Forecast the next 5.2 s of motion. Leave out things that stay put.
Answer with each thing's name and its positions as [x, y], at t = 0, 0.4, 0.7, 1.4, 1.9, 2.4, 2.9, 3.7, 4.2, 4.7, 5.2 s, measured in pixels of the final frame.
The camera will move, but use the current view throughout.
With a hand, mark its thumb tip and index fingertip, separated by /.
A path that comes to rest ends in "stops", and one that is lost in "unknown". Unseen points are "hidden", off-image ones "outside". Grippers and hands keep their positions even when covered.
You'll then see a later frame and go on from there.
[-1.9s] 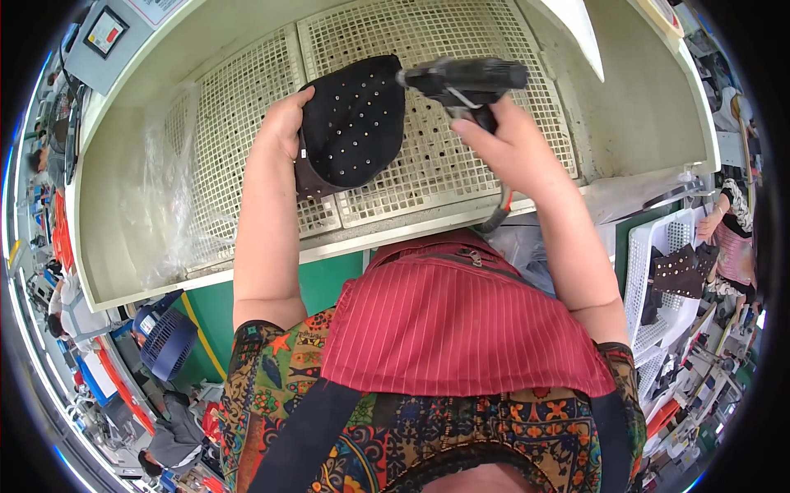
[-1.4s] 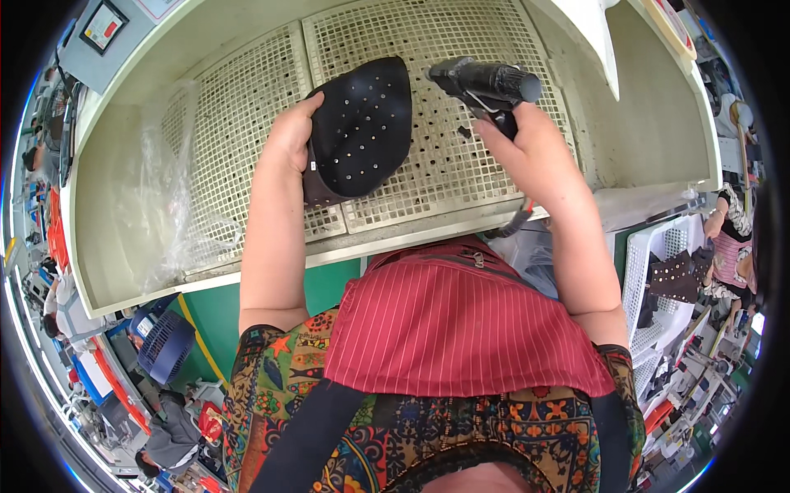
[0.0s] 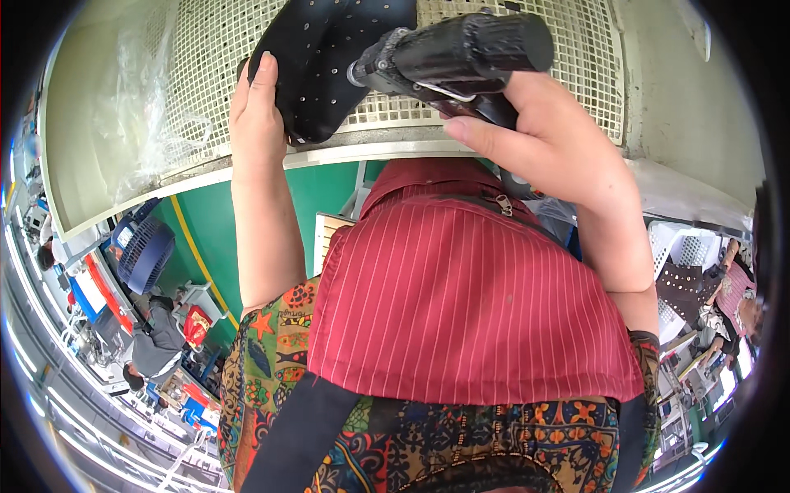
brown studded boot upper with dark lining: [323, 62] [328, 60] [343, 53] [354, 35] [340, 23] [373, 55] [334, 17] [375, 19] [438, 45] [424, 55] [444, 39]
black glue spray gun: [457, 64] [460, 52] [490, 55] [558, 62] [598, 49] [617, 69] [617, 69] [617, 69] [617, 69] [617, 69] [606, 66]
left hand: [263, 53]/[287, 39] [270, 52]/[295, 38] [285, 44]/[311, 31] [304, 15]/[327, 12] [279, 10]/[285, 6] outside [300, 100]/[337, 85] outside outside outside outside
right hand: [461, 132]/[449, 80] [462, 115]/[456, 69] [498, 113]/[497, 75] [550, 114]/[552, 73] [590, 78]/[588, 81] outside outside [463, 10]/[480, 18] outside outside [603, 63]/[614, 57]

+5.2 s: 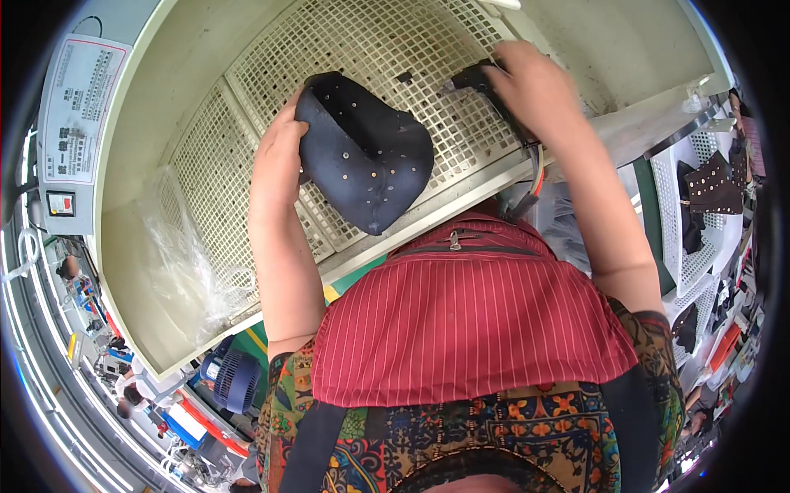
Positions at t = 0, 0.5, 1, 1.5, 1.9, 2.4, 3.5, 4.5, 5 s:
brown studded boot upper with dark lining: [363, 150] [345, 154] [353, 155] [364, 151] [371, 154] [368, 152] [361, 156] [556, 289] [726, 326]
black glue spray gun: [481, 79] [479, 64] [422, 96] [431, 120] [470, 126] [501, 139] [514, 186] [565, 131] [565, 131]
left hand: [301, 125]/[316, 90] [281, 136]/[299, 108] [291, 125]/[308, 98] [303, 115]/[327, 95] [318, 125]/[334, 93] [330, 144]/[337, 124] [320, 154]/[330, 146] [641, 319]/[645, 306] [722, 341]/[753, 281]
right hand: [490, 69]/[499, 52] [481, 94]/[474, 84] [436, 133]/[436, 93] [463, 144]/[458, 102] [493, 156]/[491, 119] [520, 175]/[519, 139] [528, 212]/[525, 173] [633, 326]/[654, 303] [731, 333]/[734, 321]

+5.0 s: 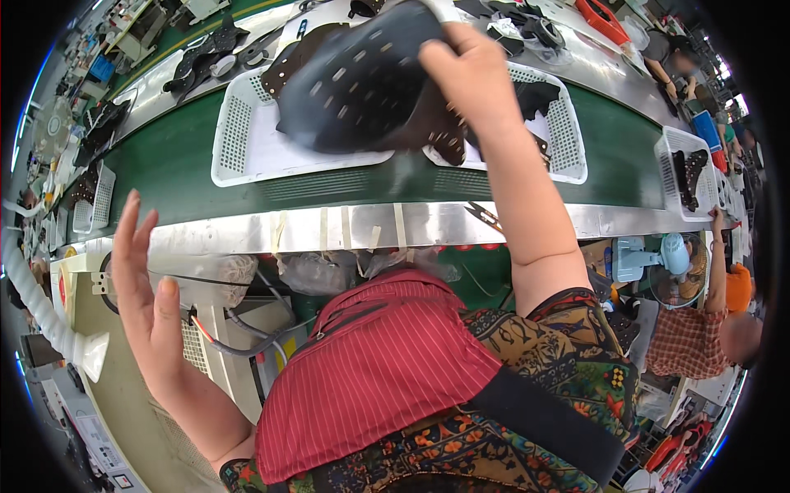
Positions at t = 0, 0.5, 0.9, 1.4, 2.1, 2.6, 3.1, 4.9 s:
brown studded boot upper with dark lining: [368, 89] [454, 88] stops
brown studded boot upper with dark lining: [533, 148] [533, 148] [533, 148] [512, 139] [646, 166] [600, 166] [552, 149] [557, 164]
left hand: [165, 278]/[133, 206] [230, 294]/[216, 270] [215, 306]/[235, 315] [241, 290]/[253, 294] [329, 246]/[337, 252] [352, 257]/[356, 260] [319, 282]/[319, 280] [259, 189]/[274, 168]
right hand: [428, 47]/[422, 41] [483, 60]/[481, 71] [547, 128]/[553, 133] [541, 139]/[538, 139] [657, 148]/[647, 147] [683, 174]/[676, 168] [585, 163]/[578, 168] unknown

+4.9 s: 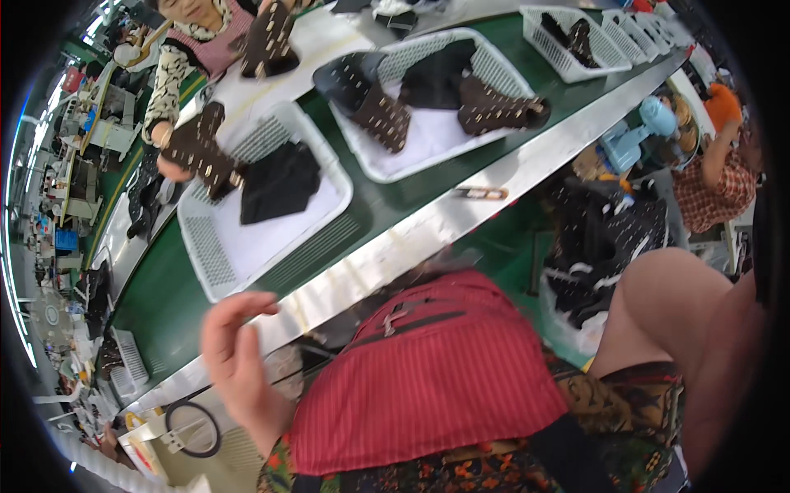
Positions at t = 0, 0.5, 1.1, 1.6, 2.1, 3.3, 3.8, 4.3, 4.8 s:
brown studded boot upper with dark lining: [364, 99] [364, 99] [364, 99] [364, 99] [422, 122] [562, 103] hidden hidden hidden
brown studded boot upper with dark lining: [499, 108] [499, 108] [499, 108] [499, 108] [569, 122] [635, 131] hidden hidden hidden
white plastic basket: [432, 105] [432, 105] [432, 105] [435, 109] [497, 121] [567, 160] [647, 15] stops

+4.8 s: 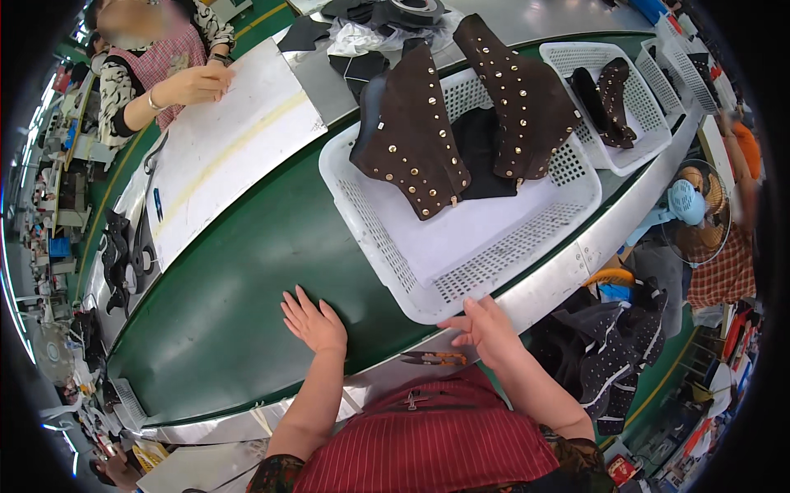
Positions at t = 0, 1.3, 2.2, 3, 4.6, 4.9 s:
white plastic basket: [459, 195] [469, 166] [649, 81] stops
white plastic basket: [605, 105] [605, 105] [605, 105] [615, 104] [571, 122] [569, 130]
right hand: [464, 299]/[456, 291] [498, 400]/[472, 383] [718, 212]/[691, 198] [582, 178]/[593, 156] [525, 218]/[543, 196] [537, 230]/[553, 212]

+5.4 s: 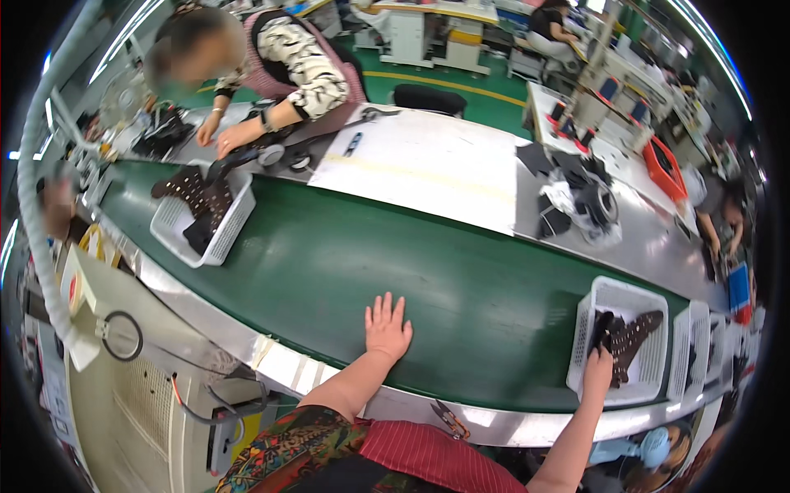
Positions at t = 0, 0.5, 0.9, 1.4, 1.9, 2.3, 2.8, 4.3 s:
brown studded boot upper with dark lining: [607, 339] [600, 339] [336, 324] [293, 321] [328, 350] [332, 361] [343, 354] [300, 428]
left hand: [407, 323]/[400, 298] [419, 322]/[410, 299] [328, 264]/[370, 281] [286, 276]/[301, 268] [293, 296]/[302, 288] [285, 316]/[299, 301] [338, 407]/[361, 399] [279, 422]/[276, 407]
right hand: [596, 350]/[601, 348] [625, 381]/[634, 358] [356, 387]/[336, 353] [330, 387]/[318, 353] [382, 381]/[377, 353] [400, 387]/[397, 361] [373, 375]/[393, 334] [340, 399]/[318, 383]

